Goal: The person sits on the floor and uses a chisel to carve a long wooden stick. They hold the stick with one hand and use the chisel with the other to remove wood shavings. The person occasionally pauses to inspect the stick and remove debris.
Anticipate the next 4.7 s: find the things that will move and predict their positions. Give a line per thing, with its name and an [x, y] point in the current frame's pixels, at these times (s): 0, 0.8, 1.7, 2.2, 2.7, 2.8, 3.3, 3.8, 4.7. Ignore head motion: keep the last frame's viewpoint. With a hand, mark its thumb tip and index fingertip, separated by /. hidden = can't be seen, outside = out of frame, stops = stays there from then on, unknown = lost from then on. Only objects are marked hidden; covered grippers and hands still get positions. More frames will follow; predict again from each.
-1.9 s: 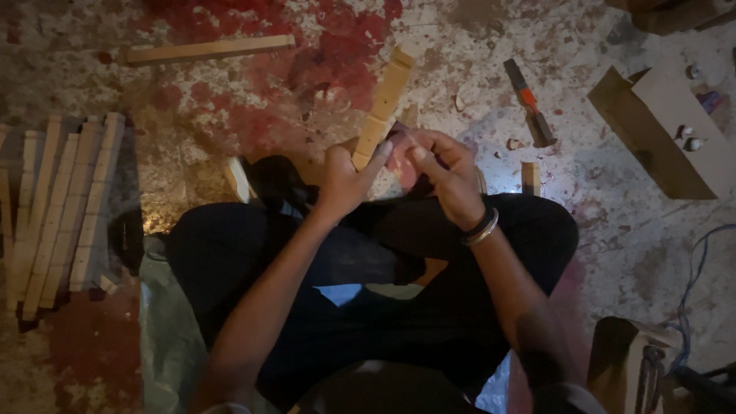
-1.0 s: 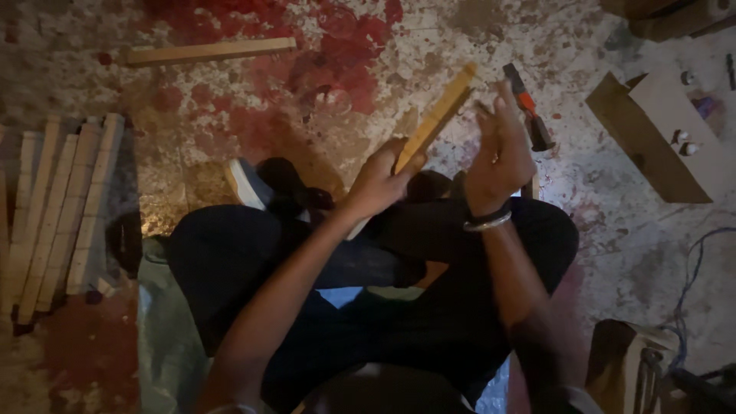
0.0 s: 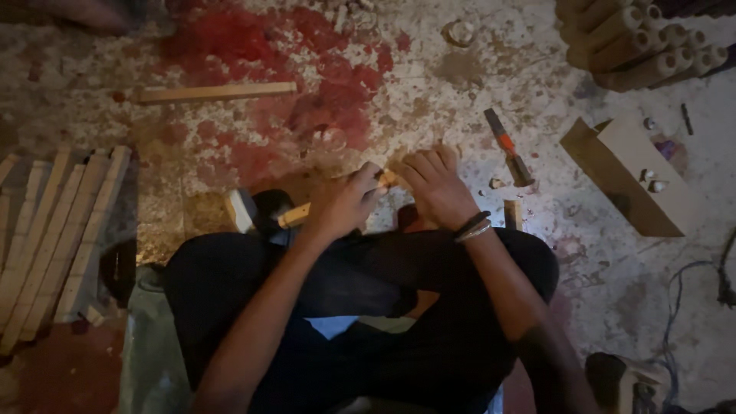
long pale wooden stick with marks: [374, 184] [387, 172] [387, 171] [383, 170] [399, 166] [393, 166] [394, 167] [397, 174] [407, 165]
left hand: [383, 191]/[379, 168] [373, 189]/[368, 183] [373, 194]/[363, 183] [369, 193]/[362, 181] [372, 188]/[364, 176] [371, 189]/[362, 177] [372, 186]/[361, 180] [364, 181]/[361, 177] [379, 182]/[379, 193]
right hand: [415, 184]/[394, 160] [451, 148]/[433, 122] [433, 157]/[422, 138] [425, 162]/[410, 141] [421, 177]/[402, 152] [438, 163]/[423, 135] [453, 153]/[440, 131] [424, 179]/[405, 154] [432, 173]/[416, 145]

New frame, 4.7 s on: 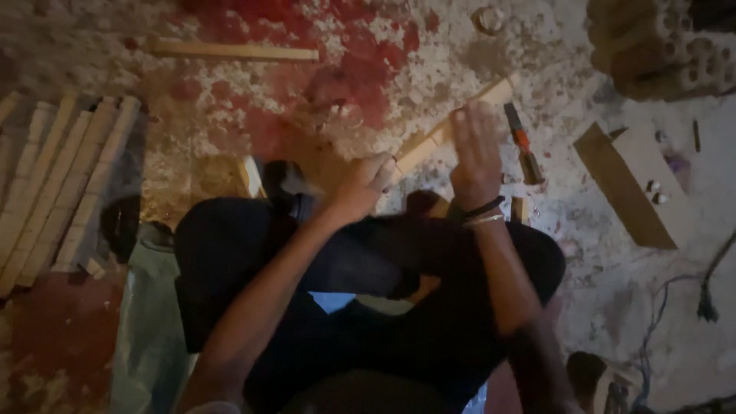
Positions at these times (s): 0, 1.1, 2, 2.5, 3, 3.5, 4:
long pale wooden stick with marks: [421, 151] [420, 152] [423, 166] [430, 159] [417, 153] [420, 153] [412, 148]
left hand: [392, 165]/[389, 176] [386, 165]/[393, 185] [393, 170]/[396, 196] [390, 170]/[391, 188] [387, 163]/[386, 171] [385, 170]/[382, 170] [385, 176]/[377, 165]
right hand: [445, 162]/[433, 131] [428, 182]/[428, 146] [452, 151]/[444, 127] [433, 178]/[424, 155] [471, 142]/[463, 111] [420, 171]/[406, 153] [445, 161]/[433, 132]

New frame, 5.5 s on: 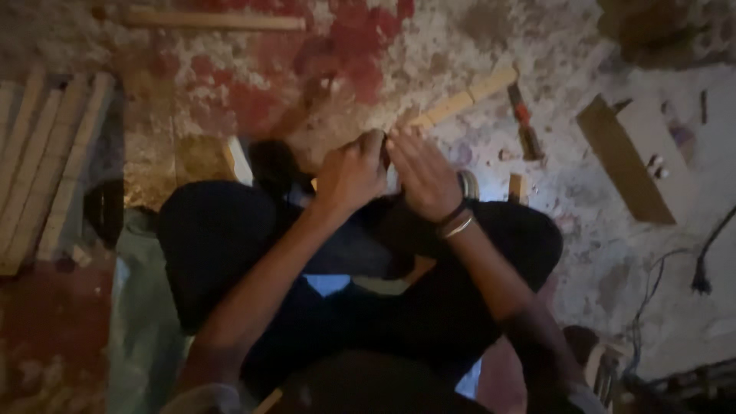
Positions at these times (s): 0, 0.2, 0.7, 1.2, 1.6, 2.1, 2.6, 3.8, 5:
long pale wooden stick with marks: [421, 122] [417, 124] [420, 130] [424, 134] [414, 126] [415, 118] [415, 121] [419, 138] [410, 124]
left hand: [385, 151]/[379, 139] [382, 154]/[376, 145] [386, 157]/[377, 144] [405, 164]/[394, 137] [395, 160]/[388, 132] [388, 154]/[380, 137] [391, 158]/[382, 142] [397, 175]/[391, 162] [389, 157]/[377, 144]
right hand: [428, 148]/[413, 128] [476, 121]/[468, 83] [522, 105]/[514, 70] [522, 106]/[533, 79] [444, 129]/[431, 104] [453, 133]/[439, 100] [451, 134]/[438, 110] [474, 114]/[466, 89] [444, 144]/[430, 111]

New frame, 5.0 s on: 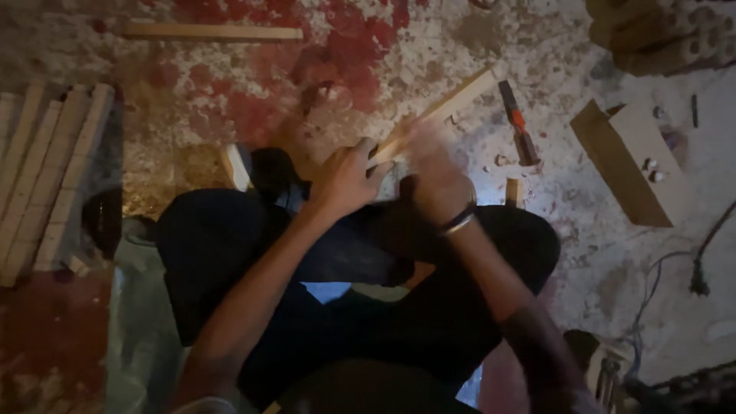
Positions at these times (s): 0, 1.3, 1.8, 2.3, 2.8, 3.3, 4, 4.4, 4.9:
small piece of sandpaper: hidden hidden hidden hidden [495, 98] [492, 99] [483, 105] [480, 107] [469, 110]
right hand: [441, 151]/[427, 118] [467, 132]/[457, 101] [437, 143]/[427, 117] [421, 151]/[405, 128] [500, 123]/[508, 97] [496, 120]/[505, 95] [489, 120]/[497, 97] [486, 121]/[495, 97] [477, 123]/[486, 100]

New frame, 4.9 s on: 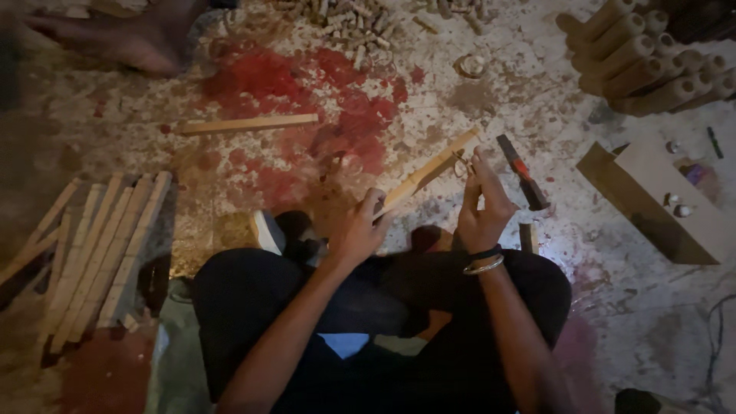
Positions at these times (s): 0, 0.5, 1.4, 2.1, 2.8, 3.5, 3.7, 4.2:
long pale wooden stick with marks: [408, 185] [406, 184] [408, 194] [406, 194] [412, 189] [422, 185] [417, 197] [411, 199]
small piece of sandpaper: [465, 163] [476, 174] hidden hidden hidden hidden hidden hidden
left hand: [393, 212]/[383, 196] [389, 208]/[382, 198] [392, 211]/[395, 188] [390, 216]/[386, 196] [397, 219]/[383, 198] [400, 219]/[388, 199] [401, 221]/[391, 200] [402, 227]/[396, 209]
right hand: [474, 173]/[478, 153] [489, 172]/[489, 163] [478, 175]/[475, 151] [450, 184]/[437, 159] [438, 207]/[416, 182] [442, 201]/[423, 176] [452, 195]/[433, 166] [443, 200]/[426, 178]

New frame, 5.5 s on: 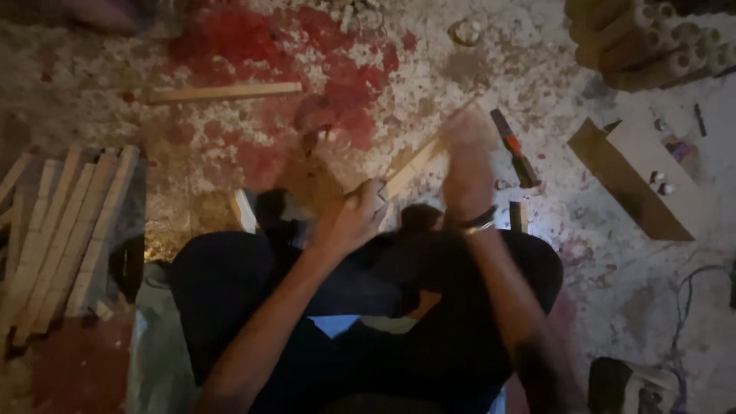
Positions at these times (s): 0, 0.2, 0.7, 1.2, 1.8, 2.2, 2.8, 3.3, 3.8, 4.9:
long pale wooden stick with marks: [404, 176] [404, 167] [402, 173] [401, 171] [403, 166] [396, 162] [331, 123] [337, 167] [381, 175] [387, 175]
small piece of sandpaper: hidden hidden hidden hidden hidden hidden [404, 166] [426, 167] [488, 153] hidden
left hand: [383, 204]/[379, 185] [381, 201]/[373, 187] [381, 203]/[372, 186] [382, 202]/[373, 186] [377, 202]/[374, 185] [376, 192]/[370, 176] [365, 178]/[361, 167] [330, 158]/[328, 156] [321, 164]/[321, 160] [374, 195]/[359, 183]
right hand: [447, 168]/[432, 140] [423, 185]/[404, 164] [439, 173]/[425, 145] [443, 166]/[442, 137] [422, 183]/[411, 154] [409, 198]/[392, 179] [410, 185]/[409, 161] [433, 176]/[433, 150] [509, 166]/[503, 135] [418, 189]/[404, 161]

